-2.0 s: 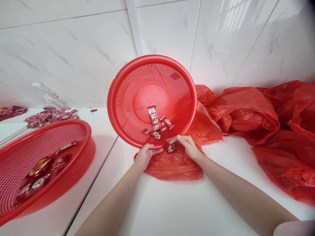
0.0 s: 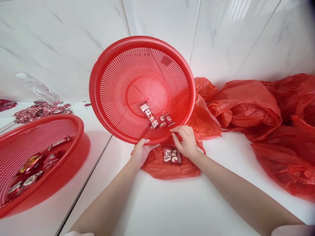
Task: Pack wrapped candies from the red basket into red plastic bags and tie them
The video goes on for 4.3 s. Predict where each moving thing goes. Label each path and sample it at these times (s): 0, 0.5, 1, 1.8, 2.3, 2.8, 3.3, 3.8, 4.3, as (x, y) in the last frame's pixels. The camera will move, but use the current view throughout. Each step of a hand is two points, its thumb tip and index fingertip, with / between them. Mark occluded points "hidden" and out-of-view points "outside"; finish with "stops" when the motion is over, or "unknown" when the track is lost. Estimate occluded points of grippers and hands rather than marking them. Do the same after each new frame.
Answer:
red plastic basket: (144, 91) (153, 86) (151, 88) (148, 89) (153, 94) (153, 96) (180, 94) (160, 92) (155, 89)
long red and white wrapped candy: (149, 114) (149, 114) (149, 114) (149, 114) (149, 114) (149, 114) (159, 127) (165, 137) (165, 155)
small red wrapped candy: (169, 119) (169, 119) (169, 119) (167, 136) (168, 136) (171, 138) (166, 157) (166, 157) hidden
left hand: (150, 140)/(154, 136) (152, 141)/(155, 133) (151, 140)/(155, 135) (150, 140)/(153, 137) (151, 140)/(154, 135) (151, 140)/(154, 136) (159, 146)/(161, 139) (148, 140)/(151, 133) (148, 140)/(151, 133)
right hand: (173, 135)/(169, 132) (165, 144)/(162, 130) (168, 139)/(163, 142) (167, 141)/(164, 133) (168, 138)/(173, 145) (172, 134)/(177, 144) (167, 138)/(164, 128) (175, 135)/(169, 134) (167, 145)/(158, 138)

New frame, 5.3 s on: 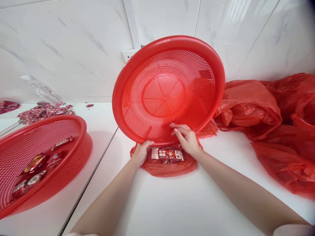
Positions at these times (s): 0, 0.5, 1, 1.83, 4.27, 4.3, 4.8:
red plastic bag: (167, 163) (167, 163) (167, 163) (167, 163) (168, 166) (168, 166) (167, 170)
red plastic basket: (167, 92) (161, 92) (154, 91) (157, 66) hidden hidden hidden
small red candy with round white label: (172, 127) (171, 137) (174, 147) (174, 147) hidden hidden hidden
left hand: (153, 141)/(154, 135) (152, 140)/(153, 130) (150, 138)/(154, 133) (111, 132)/(121, 123) unknown
right hand: (175, 131)/(171, 134) (171, 132)/(167, 130) (169, 140)/(168, 139) (184, 120)/(181, 118) (115, 162)/(110, 154) (127, 158)/(123, 148) (212, 122)/(204, 108)

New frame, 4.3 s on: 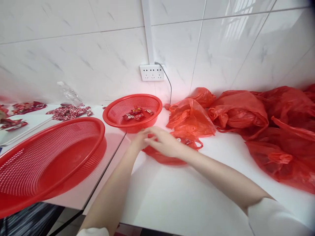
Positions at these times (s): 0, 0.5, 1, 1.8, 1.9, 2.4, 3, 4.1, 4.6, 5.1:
red plastic bag: (175, 149) (175, 145) (174, 145) (193, 144) (190, 143) (178, 145) (184, 142) (184, 145) (187, 144) (187, 141)
left hand: (155, 141)/(151, 136) (145, 130)/(137, 135) (159, 123)/(154, 123) (204, 131)/(198, 124) (201, 124)/(197, 132) (173, 106)/(182, 109) (186, 121)/(186, 129) (181, 113)/(190, 112) (166, 112)/(162, 125) (163, 123)/(161, 134)
right hand: (145, 141)/(141, 134) (207, 117)/(202, 108) (196, 149)/(180, 143) (205, 115)/(197, 109) (199, 115)/(190, 106) (201, 114)/(196, 112) (185, 131)/(177, 110) (191, 113)/(188, 114) (221, 94)/(209, 107) unknown

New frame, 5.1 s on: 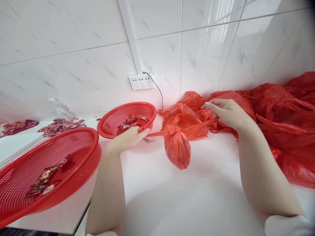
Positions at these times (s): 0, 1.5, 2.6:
red plastic bag: (177, 147) outside outside
red plastic bag: hidden (187, 120) (176, 125)
left hand: (151, 132)/(151, 143) (161, 136)/(159, 135) (172, 140)/(168, 128)

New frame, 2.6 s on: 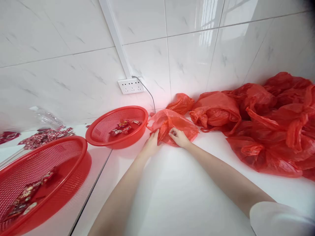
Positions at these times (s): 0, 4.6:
red plastic bag: (168, 127) (160, 160)
left hand: (165, 143)/(161, 131) (157, 163)/(157, 162)
right hand: (169, 133)/(170, 135) (183, 152)/(177, 154)

